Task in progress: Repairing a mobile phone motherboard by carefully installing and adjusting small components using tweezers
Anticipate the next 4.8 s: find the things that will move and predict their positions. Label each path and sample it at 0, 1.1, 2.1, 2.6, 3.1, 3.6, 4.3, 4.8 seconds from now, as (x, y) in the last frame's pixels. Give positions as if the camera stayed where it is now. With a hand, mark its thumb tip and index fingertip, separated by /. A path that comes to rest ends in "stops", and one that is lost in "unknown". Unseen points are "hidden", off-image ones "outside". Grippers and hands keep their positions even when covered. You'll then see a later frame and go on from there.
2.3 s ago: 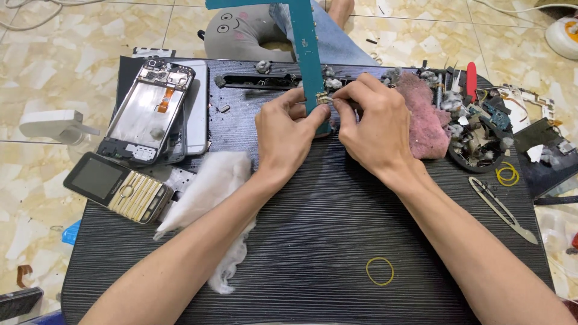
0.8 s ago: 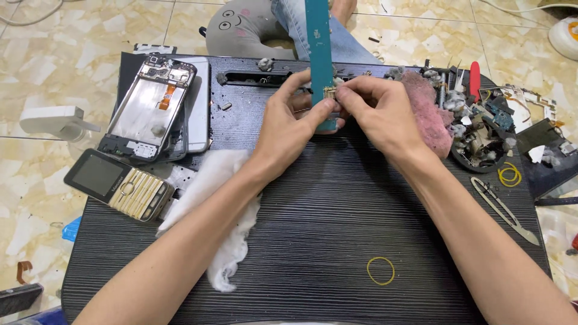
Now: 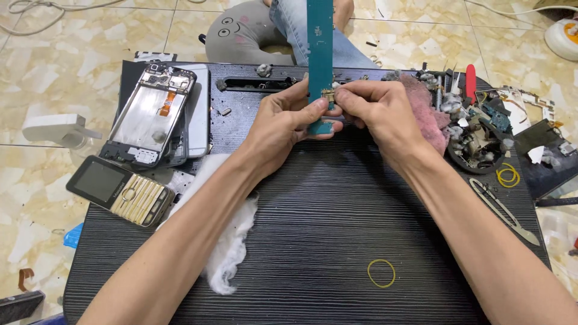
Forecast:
teal L-shaped circuit board: (320, 45) (320, 47) (317, 53) (319, 58) (325, 64) stops
metal tweezers: hidden (347, 108) (334, 106) (328, 105) (328, 108) (329, 109) (350, 110) (356, 110)
small square metal cover: (328, 95) (326, 105) (324, 103) (315, 106) (314, 107) (315, 109) stops
left hand: (329, 100)/(328, 79) (329, 114)/(322, 91) (330, 111)/(321, 82) (315, 111)/(319, 85) (310, 114)/(320, 90) (312, 115)/(323, 89) (313, 122)/(326, 94) (312, 117)/(317, 91)
right hand: (337, 95)/(329, 93) (337, 105)/(329, 105) (337, 101)/(327, 99) (333, 103)/(328, 94) (330, 103)/(323, 104) (335, 100)/(324, 104) (339, 110)/(322, 112) (331, 111)/(330, 109)

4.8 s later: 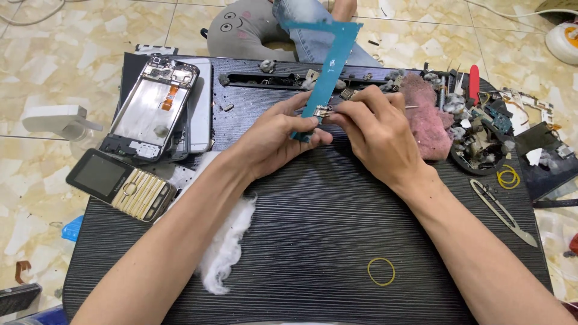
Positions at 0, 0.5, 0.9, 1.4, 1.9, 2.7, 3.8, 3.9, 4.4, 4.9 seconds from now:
teal L-shaped circuit board: (333, 63) (332, 55) (332, 50) (322, 56) (345, 78) (314, 81) (344, 76) (329, 98) (316, 149) (321, 154)
metal tweezers: (361, 110) (357, 112) (353, 113) (355, 108) (348, 104) (351, 108) hidden hidden (348, 86) (359, 96)
small square metal cover: (322, 111) (322, 109) (322, 108) (317, 107) (321, 112) hidden (339, 165) stops
left hand: (316, 117)/(322, 90) (321, 117)/(321, 83) (319, 117)/(321, 85) (316, 117)/(318, 89) (315, 111)/(332, 94) (266, 63)/(287, 67) (308, 77)/(309, 86) (301, 67)/(308, 80) (326, 112)/(321, 88) (333, 109)/(334, 92)
right hand: (336, 111)/(335, 108) (332, 110)/(338, 113) (333, 108)/(337, 116) (338, 106)/(340, 106) (346, 98)/(335, 89) (335, 98)/(330, 72) (358, 93)/(370, 78) (345, 106)/(353, 91) (353, 80)/(339, 95) (349, 90)/(343, 85)

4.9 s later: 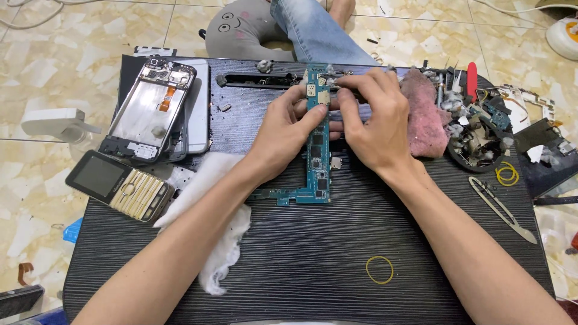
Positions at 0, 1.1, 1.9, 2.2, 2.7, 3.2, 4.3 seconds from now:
teal L-shaped circuit board: (318, 152) (337, 146) (324, 104) (323, 104) (321, 99) (320, 98) (316, 99)
metal tweezers: (354, 93) (349, 103) (353, 108) (353, 108) (351, 111) (343, 109) (321, 117)
left hand: (329, 106)/(330, 89) (323, 107)/(314, 87) (336, 124)/(304, 60) (335, 122)/(301, 62) (333, 120)/(297, 60) (334, 122)/(291, 64) (290, 79)/(295, 89)
right hand: (344, 88)/(338, 82) (331, 94)/(325, 86) (338, 98)/(331, 98) (336, 100)/(330, 98) (334, 102)/(331, 102) (329, 103)/(329, 100) (327, 119)/(317, 113)

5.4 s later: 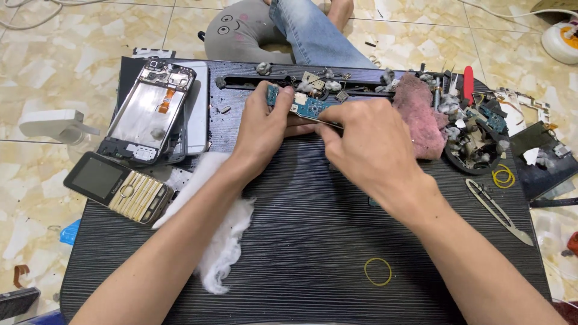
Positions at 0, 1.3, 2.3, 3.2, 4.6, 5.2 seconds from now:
teal L-shaped circuit board: (318, 108) (313, 109) (344, 108) (346, 108) (348, 99) (342, 97)
metal tweezers: (332, 125) (331, 125) (308, 118) (309, 121) (330, 130) (331, 121)
left hand: (286, 86)/(291, 93) (284, 89)/(288, 90) (278, 87)/(285, 89) (281, 83)/(287, 91) (274, 80)/(285, 87) (270, 84)/(280, 85)
right hand: (325, 125)/(318, 123) (320, 126)/(321, 126) (314, 123)/(318, 127) (313, 121)/(315, 132) (310, 118)/(313, 133) (319, 120)/(319, 120)

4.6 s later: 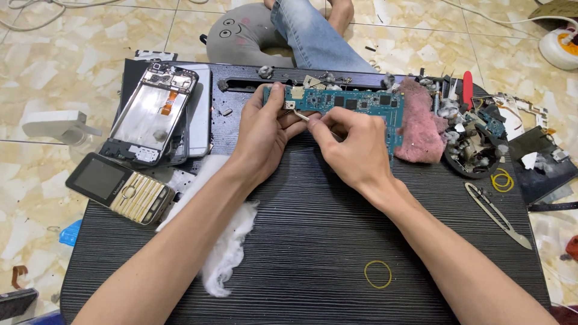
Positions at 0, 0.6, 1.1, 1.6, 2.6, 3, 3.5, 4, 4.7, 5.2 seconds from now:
teal L-shaped circuit board: (350, 102) (344, 99) (320, 103) (320, 102) (338, 109) (321, 105) (321, 102) (334, 102) (318, 98) (317, 106)
metal tweezers: (332, 132) (334, 124) (337, 118) (330, 115) (362, 95) (342, 108) (331, 117) (324, 119) (319, 105) (322, 107)
pink cloth: (420, 123) (420, 123) (420, 123) (420, 123) (420, 123) (420, 123) (420, 123) (420, 123) (420, 123) (426, 135)
left hand: (277, 82)/(287, 90) (273, 86)/(283, 87) (270, 83)/(289, 86) (270, 86)/(289, 85) (304, 100)/(281, 84) (282, 88)/(285, 82) (271, 88)/(290, 85) (272, 88)/(290, 83) (276, 90)/(294, 85) (279, 90)/(299, 89)
right hand: (312, 120)/(315, 135) (321, 122)/(321, 123) (327, 116)/(326, 121) (321, 118)/(319, 128) (369, 102)/(372, 106) (336, 112)/(340, 107) (327, 119)/(324, 115) (321, 123)/(323, 122) (327, 102)/(329, 106) (329, 103)/(330, 111)

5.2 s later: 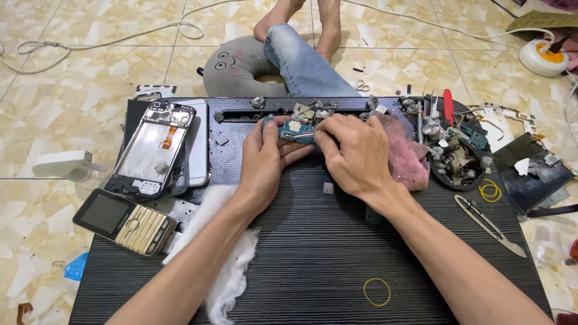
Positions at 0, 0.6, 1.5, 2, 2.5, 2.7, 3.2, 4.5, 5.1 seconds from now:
teal L-shaped circuit board: (305, 133) (302, 132) (300, 146) (310, 161) (325, 178) (328, 178) (325, 176) (313, 181) (310, 181)
metal tweezers: (309, 135) (310, 133) (300, 138) (299, 140) (298, 141) (301, 142) (305, 135) (322, 134) (317, 133)
pink cloth: (406, 155) (404, 168) (387, 185) stops
left hand: (269, 122)/(288, 119) (264, 115)/(289, 116) (257, 116)/(282, 120) (258, 116)/(286, 124) (260, 116)/(289, 123) (263, 115)/(291, 122) (303, 140)/(297, 115) (297, 135)/(300, 116) (300, 137)/(301, 119)
right hand: (314, 131)/(317, 138) (315, 136)/(309, 125) (306, 135)/(303, 140) (302, 138)/(300, 140) (305, 138)/(306, 141) (309, 142)/(311, 146) (311, 138)/(312, 139) (316, 130)/(318, 134) (310, 135)/(308, 136)

